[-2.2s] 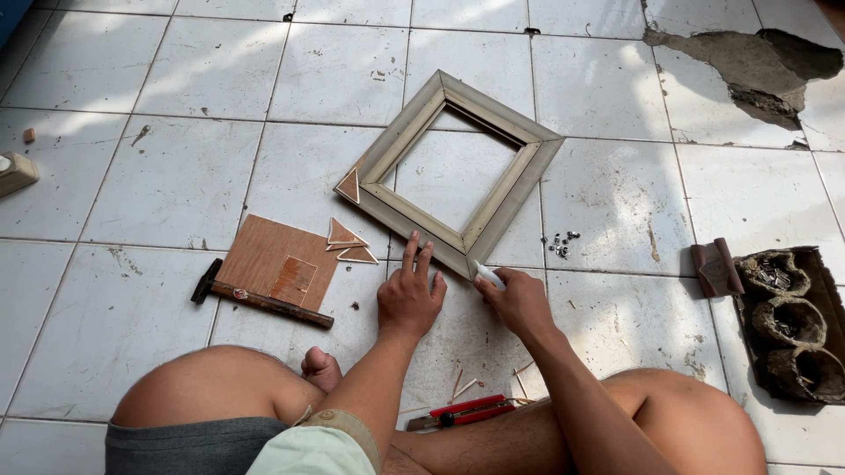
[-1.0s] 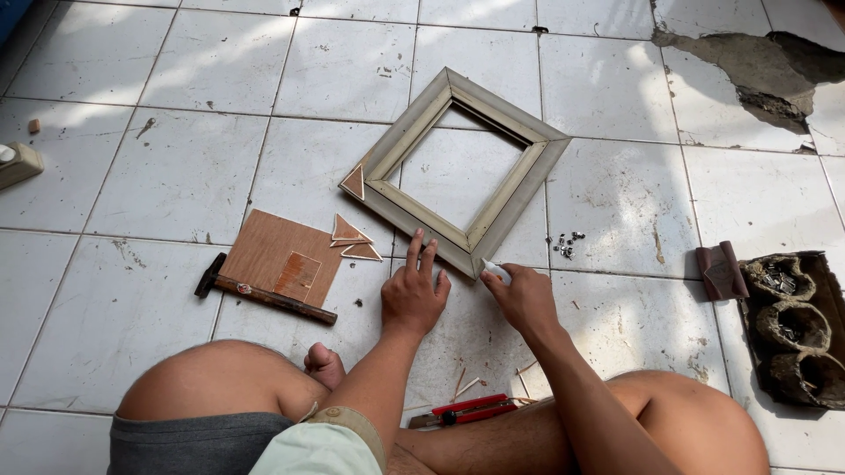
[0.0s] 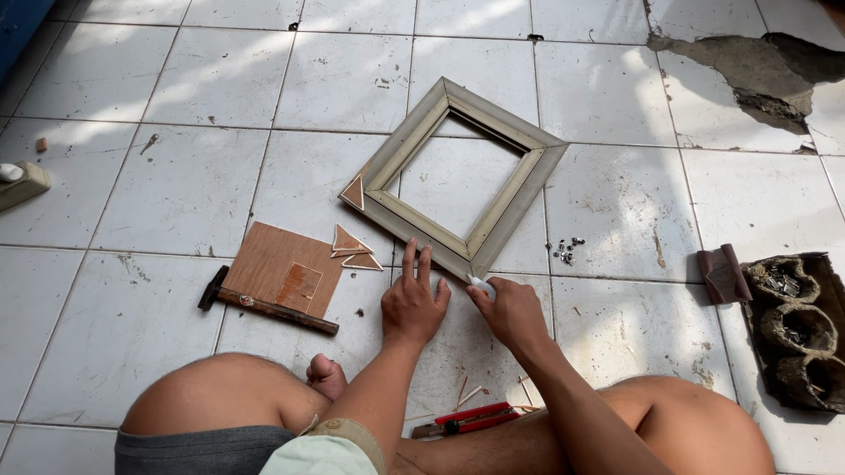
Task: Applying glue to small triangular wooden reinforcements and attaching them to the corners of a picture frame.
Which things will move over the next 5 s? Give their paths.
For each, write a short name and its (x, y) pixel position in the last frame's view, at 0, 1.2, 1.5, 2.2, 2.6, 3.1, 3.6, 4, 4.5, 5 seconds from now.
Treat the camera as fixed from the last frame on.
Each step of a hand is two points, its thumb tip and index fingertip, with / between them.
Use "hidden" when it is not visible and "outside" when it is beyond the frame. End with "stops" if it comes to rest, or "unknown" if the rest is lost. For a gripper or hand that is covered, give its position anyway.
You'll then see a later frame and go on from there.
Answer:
small white glue bottle: (483, 286) (498, 284) (537, 285) (535, 292) stops
small plywood triangle: (346, 239) (346, 239) (346, 239) (342, 254) (339, 263) (470, 275) (458, 271) (457, 274) stops
left hand: (441, 282)/(426, 247) (444, 292)/(427, 249) (366, 266)/(358, 250) (331, 278)/(332, 271) (338, 275)/(332, 269) (451, 270)/(456, 263) (439, 265)/(442, 259) (439, 273)/(442, 267) (440, 274)/(443, 271) (441, 278)/(444, 274)
right hand: (472, 288)/(485, 291) (485, 283)/(495, 287) (528, 294)/(535, 279) (533, 315)/(538, 298) (486, 304)/(490, 289) (488, 274)/(490, 262) (472, 268)/(479, 256) (477, 267)/(479, 258) (477, 267)/(477, 257) (476, 279)/(472, 272)

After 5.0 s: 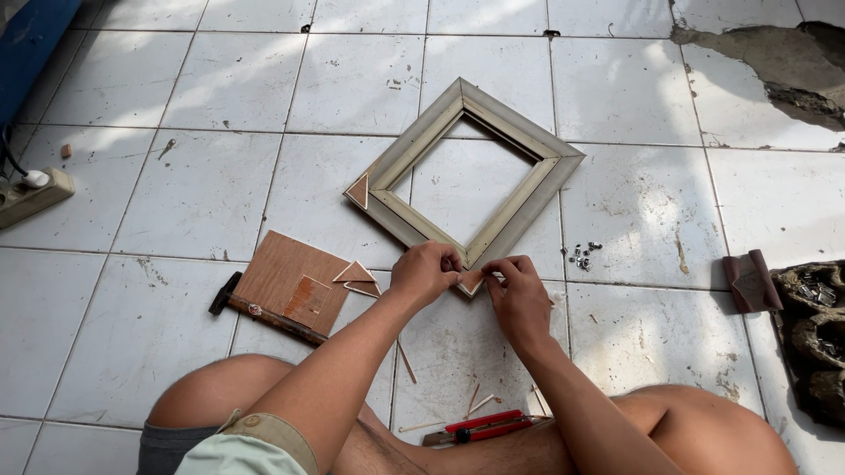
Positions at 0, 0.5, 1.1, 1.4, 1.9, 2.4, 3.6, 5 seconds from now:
left hand: (454, 279)/(457, 274) (447, 300)/(459, 280) (444, 329)/(459, 282) (446, 332)/(460, 283) (447, 334)/(461, 285) (371, 242)/(370, 207) (453, 306)/(466, 277) (436, 320)/(451, 280)
right hand: (490, 280)/(486, 272) (499, 317)/(481, 281) (500, 320)/(480, 283) (500, 321)/(480, 284) (499, 323)/(474, 284) (499, 321)/(470, 286) (495, 311)/(472, 288) (482, 311)/(471, 282)

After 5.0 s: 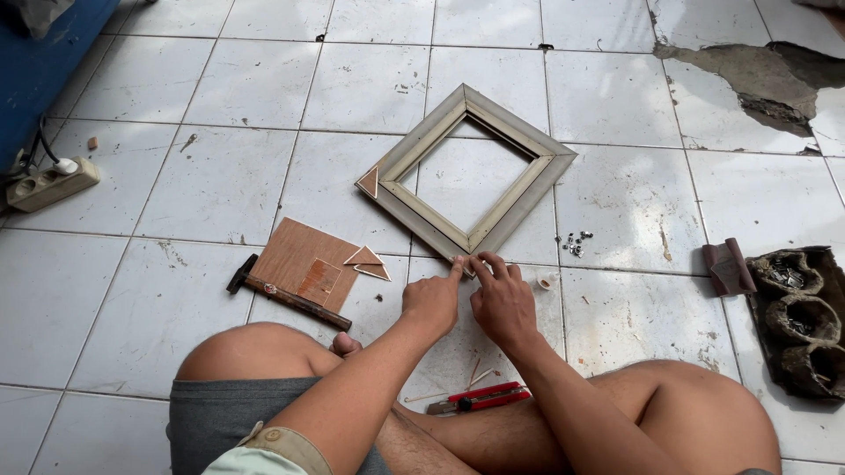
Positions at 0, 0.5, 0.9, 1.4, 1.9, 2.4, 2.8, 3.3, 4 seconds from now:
grey-beige picture frame: (467, 174) (467, 174) (467, 174) (468, 173) (473, 170) (470, 173) (485, 177) (499, 176) (436, 178)
small plywood triangle: (469, 265) (468, 265) (469, 264) (471, 262) (483, 251) (486, 260) (485, 263) (423, 231) (327, 169)
left hand: (441, 299)/(454, 263) (455, 291)/(462, 261) (457, 294)/(462, 269) (460, 265)/(459, 271) (472, 248)/(470, 265) (474, 250)/(471, 265) (476, 252)/(472, 271) (386, 212)/(411, 233) (383, 200)/(388, 206)
right hand: (484, 289)/(473, 263) (484, 290)/(475, 263) (483, 289)/(476, 265) (490, 261)/(480, 276) (481, 245)/(477, 260) (519, 235)/(497, 261) (505, 234)/(528, 229) (520, 215)/(524, 210) (497, 239)/(480, 250)

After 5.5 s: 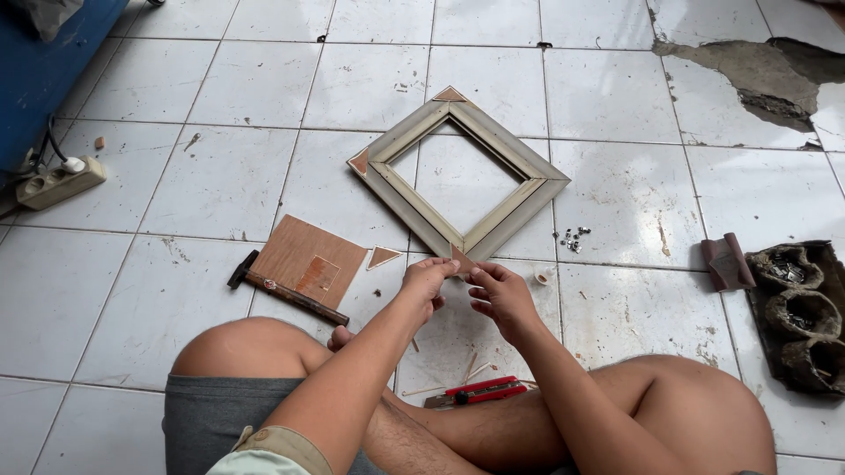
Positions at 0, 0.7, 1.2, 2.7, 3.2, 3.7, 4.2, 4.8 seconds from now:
small white glue bottle: (541, 278) (541, 278) (541, 278) (541, 278) (516, 267) (478, 276) stops
small plywood triangle: (462, 261) (463, 260) (461, 260) (461, 261) (440, 240) (434, 246) stops
left hand: (458, 266)/(454, 265) (448, 259)/(429, 248) (448, 262)/(448, 256) (460, 270)/(446, 251) (454, 252)/(432, 244) (447, 260)/(426, 248) stops
right hand: (473, 271)/(473, 267) (481, 259)/(479, 253) (479, 262)/(475, 252) (576, 274)/(584, 247) (504, 270)/(512, 269) (473, 284)/(484, 289) stops

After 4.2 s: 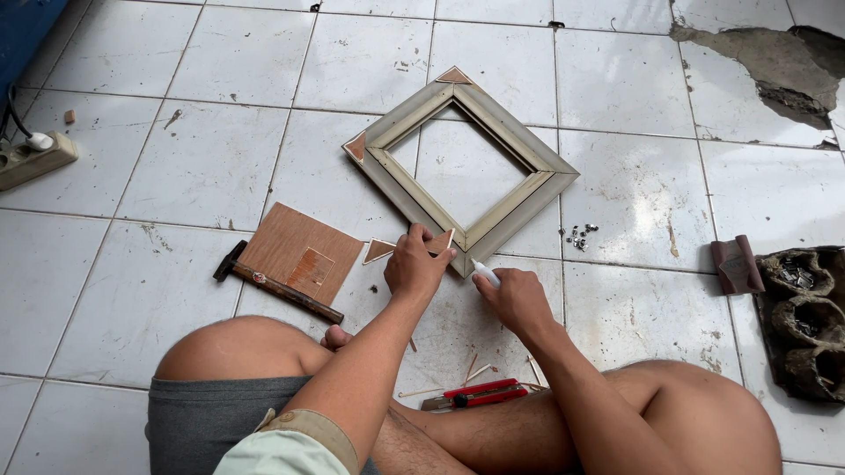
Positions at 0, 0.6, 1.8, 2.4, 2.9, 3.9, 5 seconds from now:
small white glue bottle: (486, 273) (486, 272) (473, 280) (527, 250) (539, 256) stops
small plywood triangle: (441, 241) (441, 242) (433, 237) (463, 256) (467, 265) (465, 263) (459, 263)
left hand: (451, 254)/(428, 241) (451, 254)/(428, 241) (449, 245)/(423, 242) (468, 268)/(450, 250) (470, 278)/(454, 258) (452, 238)/(429, 245) (450, 256)/(443, 268)
right hand: (478, 278)/(488, 285) (478, 276)/(489, 285) (468, 286)/(478, 296) (518, 251)/(507, 259) (529, 251)/(527, 250) (541, 275)/(556, 264) (468, 302)/(463, 265)

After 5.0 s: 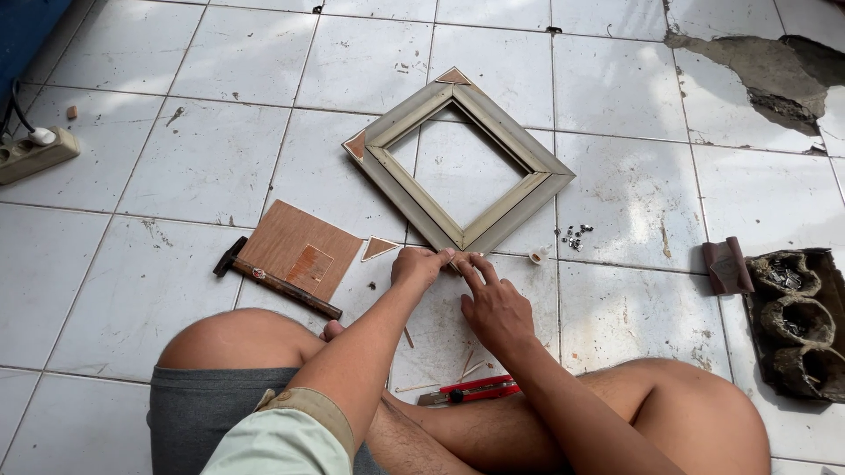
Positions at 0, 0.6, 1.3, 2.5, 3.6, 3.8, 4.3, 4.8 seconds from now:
small plywood triangle: (459, 261) (457, 261) (458, 261) (459, 262) (472, 259) (476, 258) stops
left hand: (450, 254)/(443, 266) (450, 255)/(443, 266) (449, 254)/(443, 265) (451, 255)/(443, 266) (458, 254)/(451, 266) (467, 251)/(458, 265) (470, 245)/(462, 267) (472, 250)/(464, 261)
right hand: (468, 299)/(464, 262) (463, 297)/(458, 263) (463, 293)/(457, 266) (464, 293)/(458, 266) (489, 258)/(481, 269) (487, 249)/(480, 262) (486, 248)/(484, 259) (480, 246)/(478, 267)

